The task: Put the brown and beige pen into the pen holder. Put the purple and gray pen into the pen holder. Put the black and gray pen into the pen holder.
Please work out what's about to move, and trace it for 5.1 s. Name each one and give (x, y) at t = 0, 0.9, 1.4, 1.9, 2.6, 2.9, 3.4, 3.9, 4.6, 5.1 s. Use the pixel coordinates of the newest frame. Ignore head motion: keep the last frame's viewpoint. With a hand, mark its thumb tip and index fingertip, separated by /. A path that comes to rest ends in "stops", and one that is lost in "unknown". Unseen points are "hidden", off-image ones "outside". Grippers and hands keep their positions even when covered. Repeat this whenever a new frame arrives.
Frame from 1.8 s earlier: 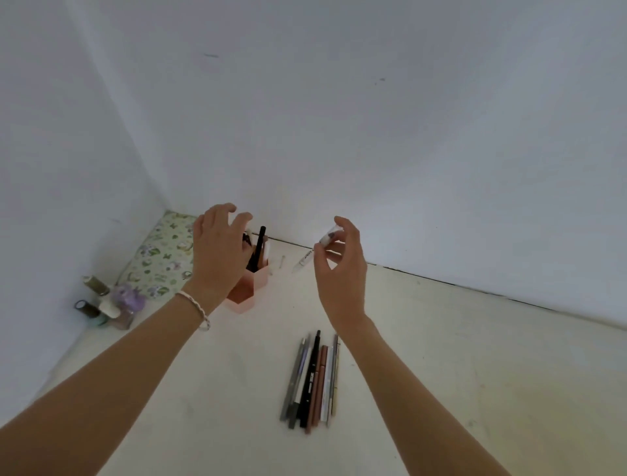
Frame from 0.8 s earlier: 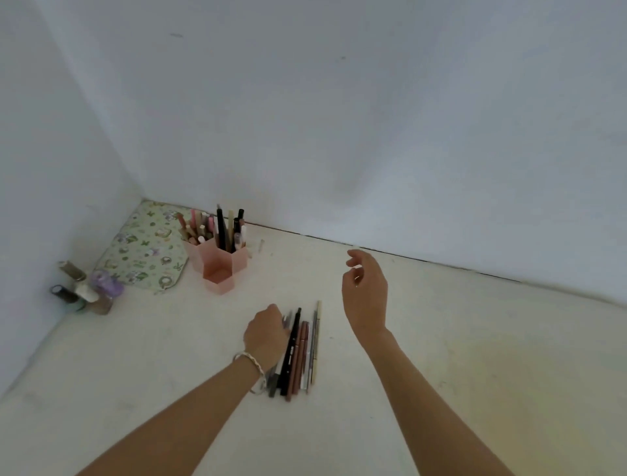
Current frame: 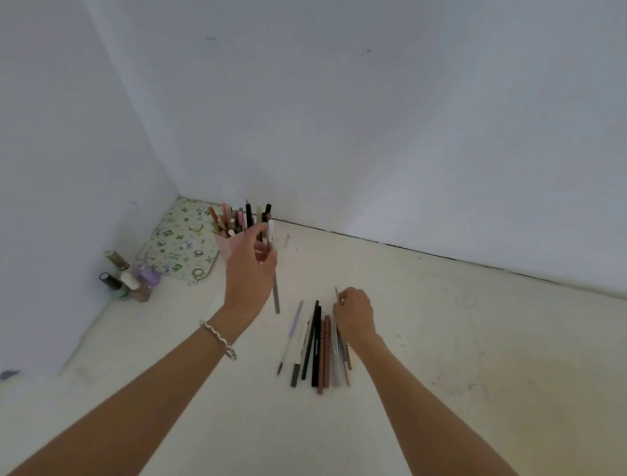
beige pen: (343, 329) (261, 223) (259, 226) (259, 226) hidden hidden hidden hidden hidden hidden
thin purple pen: (291, 337) (291, 337) (274, 322) (322, 272) (247, 196) hidden hidden hidden hidden hidden
thin gray pen: (344, 357) (344, 357) (344, 357) (344, 357) (337, 232) (302, 211) (254, 225) hidden hidden hidden
white pen with gray cap: (301, 352) (301, 352) (301, 352) (301, 352) (301, 352) (301, 352) (301, 352) (306, 354) (301, 255) (247, 198)
light gray pen: (335, 357) (335, 357) (335, 357) (335, 357) (335, 357) (335, 357) (335, 357) (335, 357) (343, 359) (333, 246)
left hand: (274, 248)/(270, 228) (207, 202)/(214, 187) (286, 307)/(278, 294) (322, 267)/(324, 227) (249, 198)/(248, 182) (246, 195)/(245, 191) (223, 216)/(230, 203) (311, 329)/(305, 317) (303, 243)/(304, 218) (250, 201)/(250, 185)
right hand: (344, 305)/(341, 305) (267, 218)/(265, 199) (355, 242)/(348, 221) (380, 309)/(381, 295) (346, 232)/(360, 198) (318, 218)/(333, 188) (275, 236)/(266, 219) (373, 254)/(363, 233) (340, 337)/(337, 326) (344, 238)/(349, 218)

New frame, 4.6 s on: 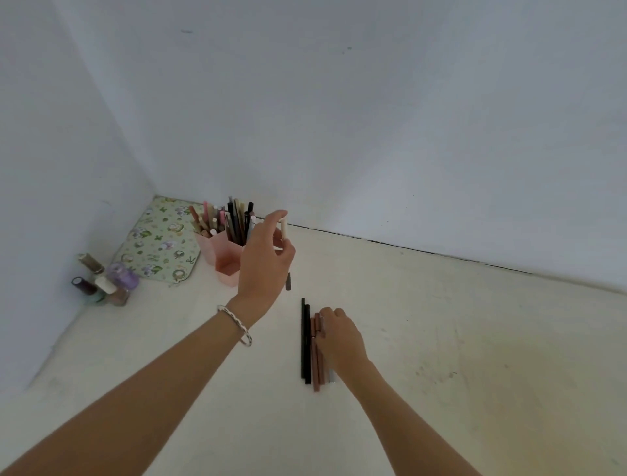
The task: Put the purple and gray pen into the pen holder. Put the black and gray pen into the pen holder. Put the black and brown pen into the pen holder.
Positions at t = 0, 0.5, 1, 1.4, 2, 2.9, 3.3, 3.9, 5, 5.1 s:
white pen with gray cap: (286, 253) (229, 197) hidden hidden hidden hidden hidden hidden hidden hidden
light gray pen: (329, 355) (317, 244) (245, 225) (243, 235) (243, 235) (243, 235) (243, 235) hidden hidden hidden
thin dark pen: (303, 338) (303, 338) (303, 338) (303, 338) (306, 268) (228, 199) hidden hidden hidden hidden
rose-brown pen: (320, 350) (320, 350) (320, 350) (320, 350) (320, 350) (310, 235) (244, 221) (245, 235) hidden hidden
black pen with white lettering: (308, 344) (308, 344) (308, 344) (308, 344) (308, 344) (308, 344) (308, 344) (308, 344) (381, 320) (373, 298)
rose-brown pen: (315, 355) (315, 355) (315, 355) (315, 355) (315, 355) (315, 355) (315, 355) (315, 355) (453, 339) (436, 329)
left hand: (287, 241)/(288, 216) (232, 199)/(232, 183) (197, 196)/(203, 183) (270, 282)/(272, 275) (307, 259)/(300, 226) (231, 207)/(233, 195) (192, 178)/(197, 163) (356, 295)/(367, 284) (382, 313)/(392, 286) (372, 299)/(380, 259)
right hand: (326, 333)/(322, 322) (328, 236)/(332, 215) (249, 216)/(246, 205) (293, 229)/(286, 208) (373, 302)/(368, 291) (321, 227)/(323, 205) (251, 218)/(248, 204) (396, 246)/(387, 228) (452, 340)/(457, 327) (438, 327)/(436, 312)

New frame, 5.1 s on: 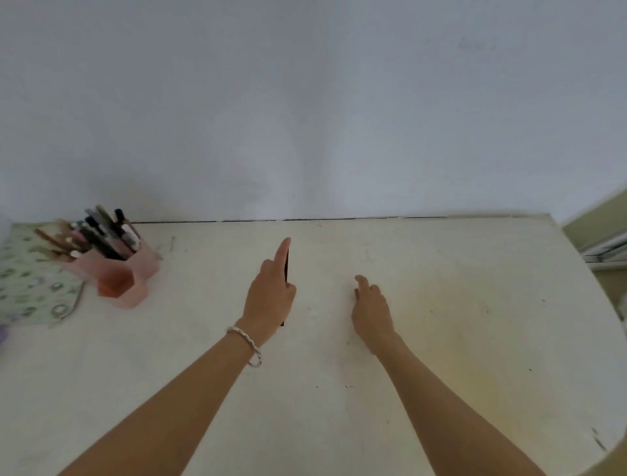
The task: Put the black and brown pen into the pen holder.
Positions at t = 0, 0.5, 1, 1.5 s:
black pen with white lettering: (285, 282) (83, 214) (100, 239) (93, 241)
rose-brown pen: (358, 295) (178, 220) (153, 219) (141, 238)
left hand: (286, 282)/(287, 239) (82, 210)/(43, 173) (103, 231)/(93, 219) outside
right hand: (362, 292)/(359, 277) (169, 203)/(158, 178) (138, 201)/(128, 176) (117, 232)/(108, 217)

